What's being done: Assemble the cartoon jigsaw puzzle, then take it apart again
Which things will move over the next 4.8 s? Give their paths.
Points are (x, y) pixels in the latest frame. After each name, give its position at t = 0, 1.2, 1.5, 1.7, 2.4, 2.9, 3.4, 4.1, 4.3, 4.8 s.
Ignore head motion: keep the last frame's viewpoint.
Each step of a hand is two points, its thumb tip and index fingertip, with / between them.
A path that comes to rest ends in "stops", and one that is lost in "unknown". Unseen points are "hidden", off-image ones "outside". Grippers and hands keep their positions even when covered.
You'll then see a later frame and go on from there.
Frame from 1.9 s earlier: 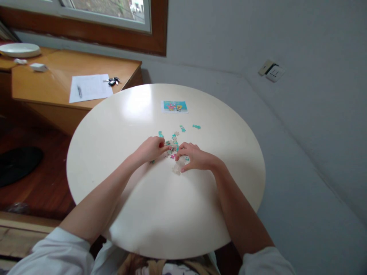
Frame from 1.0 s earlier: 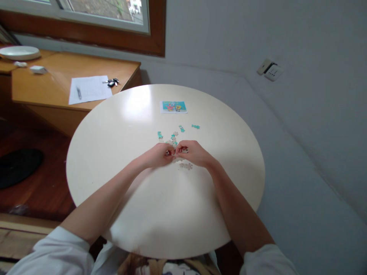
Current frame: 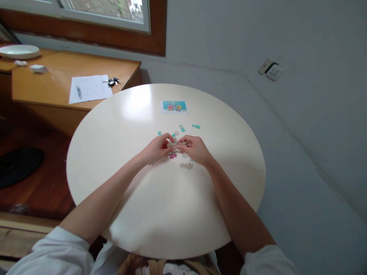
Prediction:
left hand: (176, 148)/(173, 145) (177, 146)/(168, 148) (176, 143)/(167, 147) (175, 141)/(167, 146) (172, 141)/(168, 146) (178, 148)/(174, 143) (166, 144)/(165, 140) (165, 141)/(166, 143) (164, 140)/(165, 141) (160, 140)/(166, 141)
right hand: (175, 146)/(177, 146) (174, 140)/(177, 145) (175, 140)/(179, 146) (174, 141)/(179, 145) (180, 139)/(175, 137) (176, 141)/(175, 143) (177, 150)/(179, 134) (184, 138)/(177, 138) (172, 150)/(170, 138) (176, 144)/(173, 144)

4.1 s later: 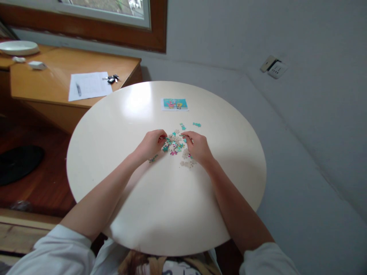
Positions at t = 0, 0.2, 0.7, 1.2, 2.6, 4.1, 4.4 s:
left hand: (165, 140)/(167, 141) (165, 138)/(165, 139) (161, 138)/(166, 139) (161, 162)/(158, 136) (166, 147)/(164, 136) (179, 139)/(168, 145) (177, 137)/(169, 144)
right hand: (185, 137)/(178, 136) (173, 149)/(171, 136) (176, 142)/(174, 143) (184, 167)/(187, 140) (194, 127)/(195, 127) (176, 141)/(177, 139) (180, 139)/(177, 138)

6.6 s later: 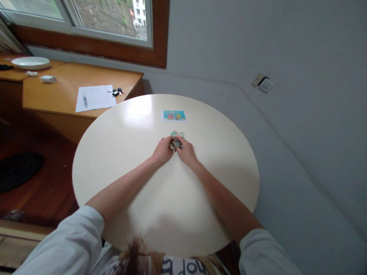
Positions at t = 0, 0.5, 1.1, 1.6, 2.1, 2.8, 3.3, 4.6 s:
left hand: (170, 148)/(176, 141) (164, 138)/(171, 133) (170, 148)/(173, 138) (166, 139)/(172, 136) (163, 151)/(164, 144) (166, 138)/(169, 138) (166, 150)/(166, 143) (165, 141)/(163, 145)
right hand: (176, 145)/(173, 137) (183, 137)/(175, 134) (173, 147)/(170, 138) (173, 140)/(172, 133) (175, 153)/(176, 141) (177, 140)/(171, 136) (170, 151)/(174, 138) (175, 144)/(174, 144)

